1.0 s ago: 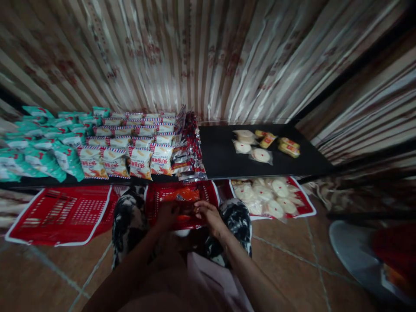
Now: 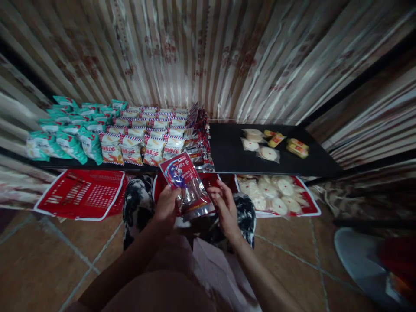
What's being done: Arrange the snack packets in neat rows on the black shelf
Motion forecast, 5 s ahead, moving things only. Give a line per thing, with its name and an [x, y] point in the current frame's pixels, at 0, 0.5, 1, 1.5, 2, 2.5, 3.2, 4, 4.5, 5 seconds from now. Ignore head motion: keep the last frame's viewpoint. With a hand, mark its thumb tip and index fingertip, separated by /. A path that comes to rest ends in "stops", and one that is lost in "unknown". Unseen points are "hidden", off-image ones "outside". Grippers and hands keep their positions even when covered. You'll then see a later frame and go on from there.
red and silver foil snack packet: [187, 185] [197, 178] [201, 165] [197, 173] [198, 179] [205, 176] [209, 161] [194, 114] [194, 120] [192, 120]
left hand: [184, 186]/[183, 185] [191, 180]/[188, 175] [208, 187]/[199, 171] [201, 179]/[202, 179] [196, 180]/[198, 178] [201, 178]/[195, 166] [200, 166]/[203, 153] [194, 137]/[193, 129] [187, 133]/[190, 128] [182, 142]/[186, 137]
right hand: [218, 193]/[217, 182] [205, 190]/[200, 187] [204, 190]/[202, 179] [211, 184]/[215, 172] [203, 178]/[203, 175] [208, 173]/[209, 167] [208, 160]/[210, 150] [198, 124]/[202, 107] [199, 122]/[200, 106] [197, 127]/[201, 112]

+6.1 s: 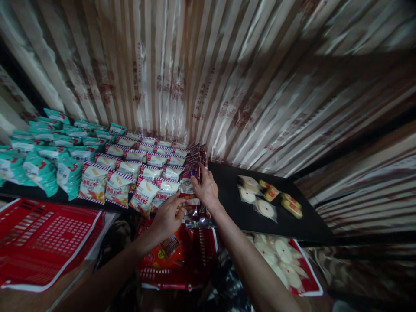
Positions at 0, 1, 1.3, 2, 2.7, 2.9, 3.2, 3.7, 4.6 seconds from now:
red and silver foil snack packet: [190, 176] [192, 185] [190, 182] [190, 167] [194, 162] [195, 160] [195, 157] stops
left hand: [180, 208]/[187, 202] [189, 208]/[191, 199] [185, 206]/[190, 197] [187, 186]/[190, 180] [194, 175]/[193, 165] [200, 169]/[196, 161] [202, 165]/[198, 158] [196, 166]/[198, 162] [205, 162]/[203, 164]
right hand: [195, 177]/[200, 164] [203, 199]/[204, 189] [200, 186]/[200, 177] [196, 165]/[200, 156] [202, 180]/[201, 173] [205, 180]/[203, 172] [210, 175]/[203, 169] [202, 180]/[203, 171] [201, 184]/[202, 174]

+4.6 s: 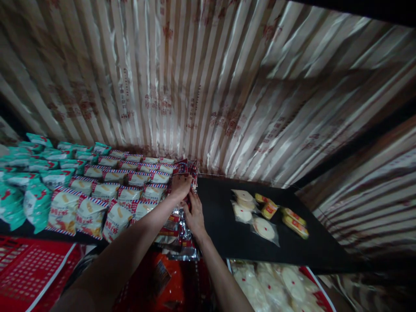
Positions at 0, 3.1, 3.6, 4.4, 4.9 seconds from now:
red and silver foil snack packet: [182, 172] [173, 194] stops
red and silver foil snack packet: hidden [157, 272] outside outside outside
right hand: [185, 204]/[188, 191] outside/[151, 311] outside/[173, 311] outside outside

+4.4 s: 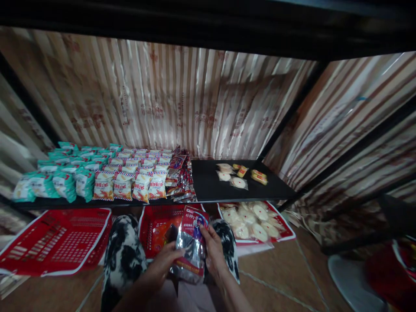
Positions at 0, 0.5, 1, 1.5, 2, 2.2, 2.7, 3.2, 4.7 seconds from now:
red and silver foil snack packet: [191, 244] [183, 239] [181, 214] [183, 200] [195, 193] [198, 195] [196, 200] [190, 196] [185, 207]
left hand: [187, 248]/[190, 246] [180, 245]/[179, 243] [177, 221]/[178, 223] [181, 212]/[179, 215] [188, 207]/[185, 199] [187, 210]/[184, 199] [193, 221]/[191, 205] [189, 221]/[183, 202] [182, 216]/[180, 216]
right hand: [199, 225]/[199, 224] [192, 233]/[190, 229] [184, 215]/[185, 210] [183, 207]/[185, 202] [198, 195]/[198, 191] [201, 197]/[201, 194] [198, 206]/[198, 200] [190, 209]/[190, 201] [192, 208]/[190, 206]

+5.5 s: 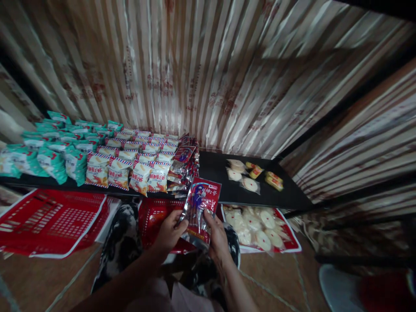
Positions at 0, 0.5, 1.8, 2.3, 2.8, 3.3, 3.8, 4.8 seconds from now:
red and silver foil snack packet: [200, 211] [203, 186] [196, 183] [190, 182] [202, 175] [203, 150] [193, 140] hidden
left hand: [191, 221]/[189, 216] [191, 199]/[188, 191] [188, 205]/[187, 191] [183, 207]/[183, 193] [190, 194]/[193, 183] [199, 170]/[198, 159] [191, 154]/[190, 147] [195, 148]/[189, 147]
right hand: [205, 211]/[202, 210] [207, 193]/[207, 187] [196, 190]/[195, 186] [191, 193]/[190, 189] [208, 178]/[202, 177] [207, 148]/[206, 153] [196, 140]/[195, 142] unknown

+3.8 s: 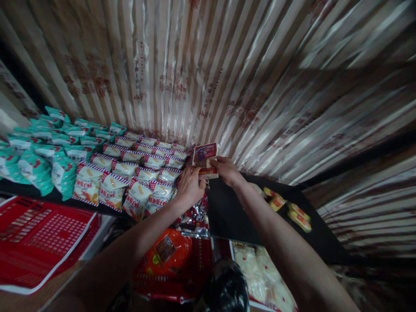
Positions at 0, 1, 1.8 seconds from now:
red and silver foil snack packet: [205, 160] hidden [195, 145]
left hand: [202, 179]/[201, 169] [206, 169]/[199, 165] [199, 166]/[198, 166]

